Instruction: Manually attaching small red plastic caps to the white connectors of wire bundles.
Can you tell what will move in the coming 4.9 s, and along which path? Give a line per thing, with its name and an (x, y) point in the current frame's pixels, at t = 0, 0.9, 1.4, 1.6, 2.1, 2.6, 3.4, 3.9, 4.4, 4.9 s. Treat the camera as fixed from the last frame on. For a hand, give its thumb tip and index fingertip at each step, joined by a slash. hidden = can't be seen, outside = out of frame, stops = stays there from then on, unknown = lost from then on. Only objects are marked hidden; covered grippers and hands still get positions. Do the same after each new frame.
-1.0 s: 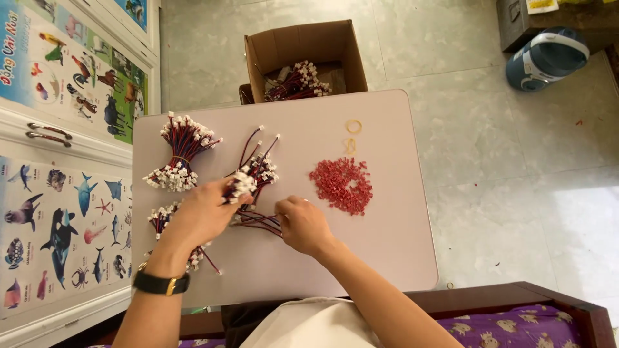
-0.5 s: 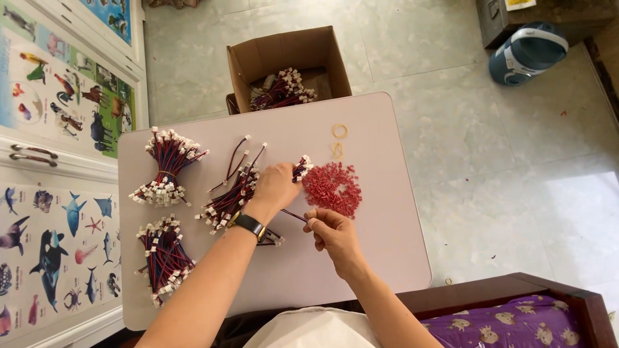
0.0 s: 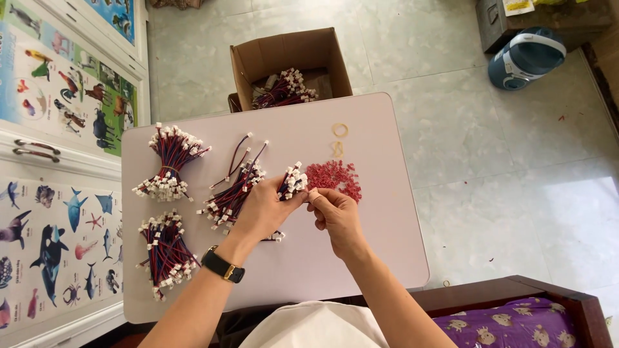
bundle of red and blue wires with white connectors: (289, 185) (283, 208) (231, 183) (199, 184) (309, 169) (274, 192) (272, 198) (266, 197) (234, 182) (296, 185)
single red and blue wire with white connectors: (260, 218) (260, 218) (260, 218) (250, 220) (288, 210) (283, 196) (281, 198) (275, 197) hidden hidden
single red and blue wire with white connectors: hidden hidden (249, 224) (249, 224) hidden hidden hidden hidden (258, 210) (287, 218)
left hand: (307, 195)/(297, 203) (304, 210)/(299, 214) (253, 189)/(254, 203) (219, 177)/(221, 190) (306, 181)/(300, 176) (293, 199)/(282, 202) (287, 206)/(279, 204) (289, 206)/(265, 219) (251, 189)/(249, 202) (293, 198)/(283, 195)
right hand: (311, 192)/(307, 194) (312, 201)/(308, 205) (294, 198)/(290, 199) (289, 236)/(287, 227) (301, 224)/(302, 214) (299, 193)/(296, 195) (298, 199)/(298, 201) (296, 197)/(294, 205) (274, 217)/(279, 208) (294, 225)/(293, 219)

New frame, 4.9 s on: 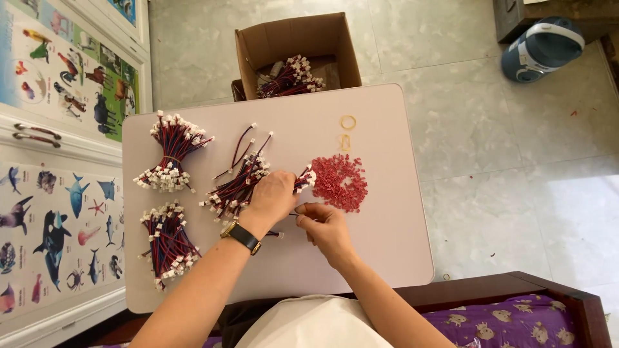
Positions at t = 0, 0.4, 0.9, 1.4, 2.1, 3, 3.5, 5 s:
bundle of red and blue wires with white connectors: (302, 181) (285, 183) (278, 196) (276, 201) (275, 185) (292, 161) (302, 172) (289, 195)
single red and blue wire with white connectors: (292, 214) (300, 203) (301, 199) (290, 201) hidden hidden hidden hidden
single red and blue wire with white connectors: (271, 233) (271, 233) (271, 233) (271, 233) (271, 233) (300, 233) (296, 221) (305, 210)
left hand: (298, 194)/(289, 190) (305, 199)/(290, 201) (307, 206)/(282, 217) (294, 209)/(272, 216) (302, 202)/(285, 205) (301, 175)/(292, 177) (303, 185)/(296, 182) (305, 209)/(288, 210)
right hand: (299, 221)/(298, 215) (309, 198)/(302, 199) (309, 199)/(306, 196) (303, 204)/(301, 208) (295, 197)/(292, 200) (322, 238)/(320, 230) (316, 216)/(314, 216) (312, 202)/(310, 206)

